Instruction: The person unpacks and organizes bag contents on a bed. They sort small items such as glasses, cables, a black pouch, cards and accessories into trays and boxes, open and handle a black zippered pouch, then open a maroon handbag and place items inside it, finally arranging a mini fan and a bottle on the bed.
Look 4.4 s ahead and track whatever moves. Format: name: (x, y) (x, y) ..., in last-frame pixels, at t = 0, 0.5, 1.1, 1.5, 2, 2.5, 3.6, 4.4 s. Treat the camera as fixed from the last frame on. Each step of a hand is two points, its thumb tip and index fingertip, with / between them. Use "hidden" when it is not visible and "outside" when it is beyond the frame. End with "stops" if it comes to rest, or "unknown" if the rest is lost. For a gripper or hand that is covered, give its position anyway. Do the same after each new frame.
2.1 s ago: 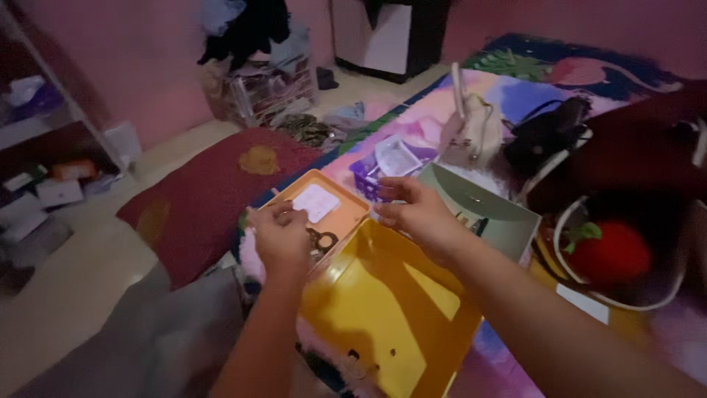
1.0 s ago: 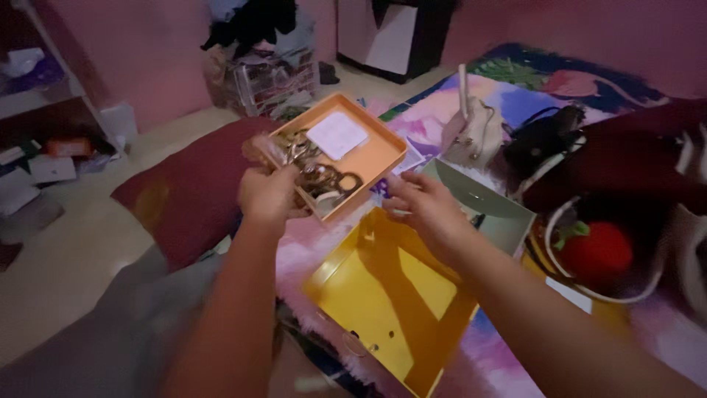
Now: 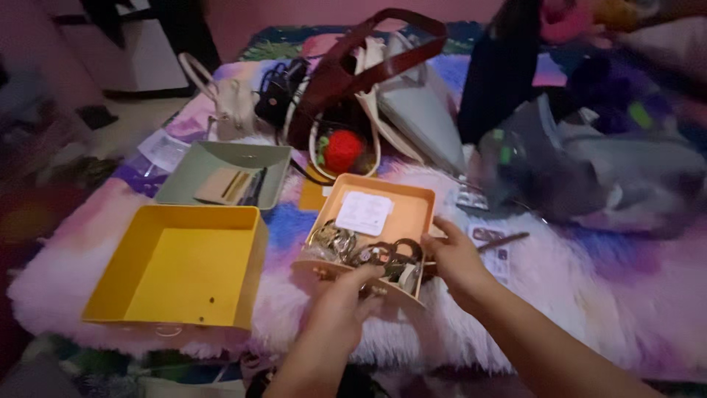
small orange drawer tray: (373, 232) (357, 267) stops
brown strap wristwatch: (492, 244) (463, 261) (447, 237) (388, 256) (381, 231) (363, 232) stops
keys on a ring: hidden (460, 279) (460, 279) (460, 279) (460, 279) (460, 279) (449, 247) (395, 247)
left hand: (375, 272)/(366, 261) (376, 304)/(352, 290) (381, 271)/(345, 248) (397, 255)/(393, 247) (321, 259)/(313, 252) (349, 283)/(338, 297) (326, 278)/(318, 265) (336, 286)/(320, 271)
right hand: (423, 237)/(428, 220) (466, 275)/(458, 249) (460, 256)/(461, 252) (415, 271)/(408, 260) (389, 236)/(389, 230) (372, 257)/(372, 254) (453, 239)/(454, 237) (412, 246)/(417, 238)

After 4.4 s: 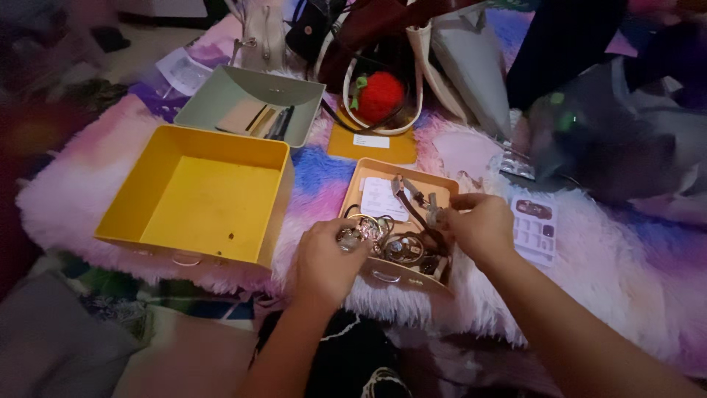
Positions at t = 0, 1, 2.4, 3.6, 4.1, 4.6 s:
small orange drawer tray: (398, 223) (398, 223) (398, 223) (394, 223) (394, 220) (280, 147)
flat white press-on nail box: (534, 229) (525, 207) (389, 187) (99, 139) stops
left hand: (367, 244)/(350, 226) (335, 222)/(335, 223) (335, 224)/(337, 224) (352, 252)/(323, 265) (368, 251)/(371, 253) (231, 169)/(252, 178)
right hand: (449, 212)/(454, 204) (545, 211)/(531, 214) (425, 184)/(425, 179) (443, 248)/(456, 243) (441, 259)/(437, 259) (342, 177)/(339, 180)

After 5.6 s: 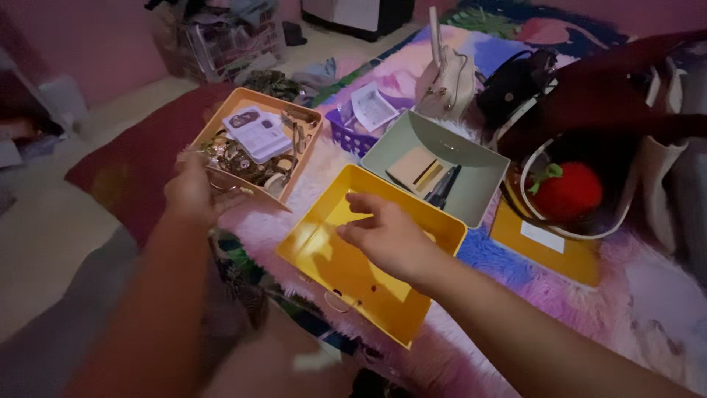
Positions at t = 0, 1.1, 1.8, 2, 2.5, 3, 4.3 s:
small orange drawer tray: (254, 147) (281, 164) stops
maroon handbag: (563, 99) (563, 99) (580, 96) (584, 94) (581, 87) (614, 84) (595, 116)
left hand: (202, 153)/(218, 164) (478, 184)/(441, 157) outside outside outside/(676, 68) outside (554, 207)/(514, 149)
right hand: (343, 231)/(353, 199) (470, 199)/(487, 156) outside outside outside (663, 169)/(694, 130) outside

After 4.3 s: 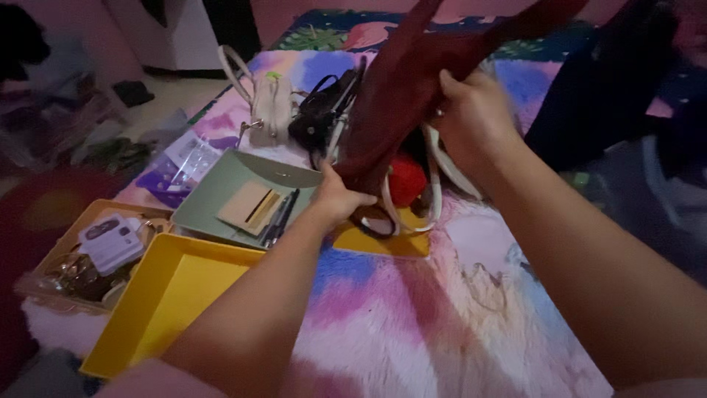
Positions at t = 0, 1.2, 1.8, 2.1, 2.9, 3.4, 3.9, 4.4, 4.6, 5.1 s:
maroon handbag: (392, 111) (464, 258) (500, 396) outside outside outside outside outside outside outside
left hand: (373, 201)/(330, 161) (502, 343)/(455, 296) (460, 298)/(409, 274) (452, 312)/(447, 281) (495, 358)/(484, 352) (494, 367)/(478, 357) (486, 367)/(476, 361) (452, 351)/(457, 358) (461, 356)/(465, 363) (459, 371)/(474, 366)
right hand: (441, 71)/(428, 56) (656, 249)/(631, 219) outside/(562, 372) outside outside outside/(695, 340) (643, 371)/outside (536, 334)/(528, 321) (511, 360)/(506, 364) (499, 394)/(532, 364)

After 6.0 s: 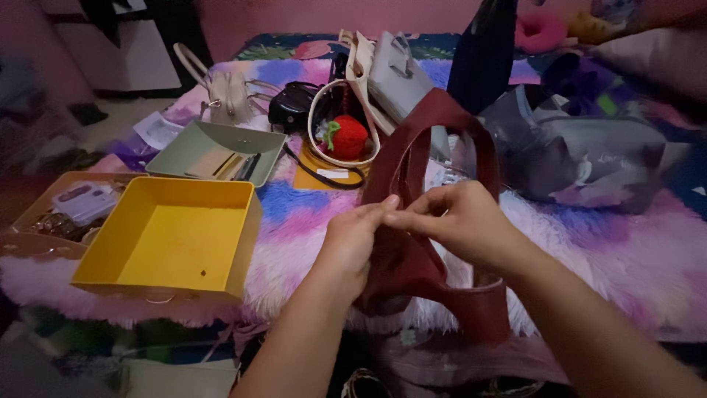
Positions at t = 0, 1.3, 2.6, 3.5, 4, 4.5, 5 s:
maroon handbag: (403, 249) (409, 245) (419, 244) (415, 249) (399, 228) (408, 205) (399, 219)
left hand: (390, 202)/(400, 211) (392, 212)/(399, 212) (413, 219)/(392, 200) (411, 192)/(417, 181) (365, 176)/(393, 156) (326, 160)/(363, 141) (392, 161)/(406, 154)
right hand: (397, 223)/(411, 229) (412, 219)/(396, 201) (424, 185)/(429, 179) (423, 156)/(453, 128) (457, 180)/(430, 163) (499, 149)/(498, 142) (472, 174)/(449, 151)

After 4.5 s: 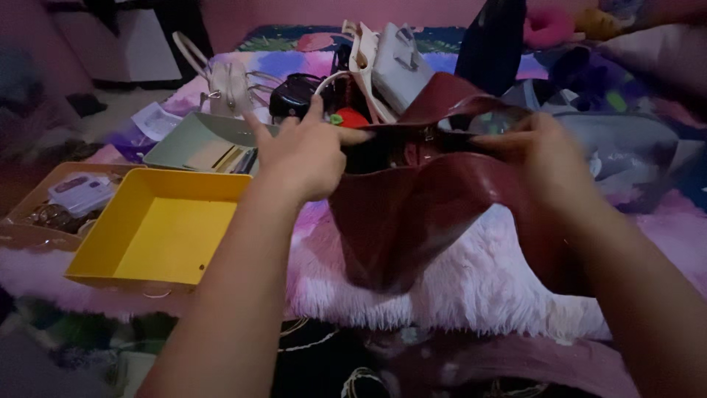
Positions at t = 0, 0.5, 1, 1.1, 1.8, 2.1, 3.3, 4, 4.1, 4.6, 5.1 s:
maroon handbag: (414, 205) (404, 218) (408, 216) (408, 217) (409, 215) (413, 230) (418, 230) (418, 231) (418, 230) (423, 228) (427, 228)
Yakult bottle with red cap: hidden (410, 183) (410, 183) (410, 183) (410, 183) (410, 183) (422, 192) (479, 167) (490, 164) (647, 144) (575, 209)
left hand: (330, 156)/(368, 138) (399, 159)/(413, 152) (406, 134)/(407, 128) (391, 127)/(392, 125) (360, 137)/(384, 126) (419, 217)/(390, 151) (401, 245)/(384, 157) (406, 238)/(378, 146) (405, 240)/(376, 148) (414, 248)/(379, 149) (421, 249)/(387, 151)
right hand: (509, 148)/(508, 140) (481, 174)/(457, 149) (455, 137)/(438, 126) (456, 136)/(442, 128) (494, 136)/(477, 128) (456, 186)/(481, 137) (437, 214)/(416, 180) (543, 155)/(546, 132) (568, 143)/(561, 124) (675, 125)/(671, 109) (597, 193)/(616, 182)

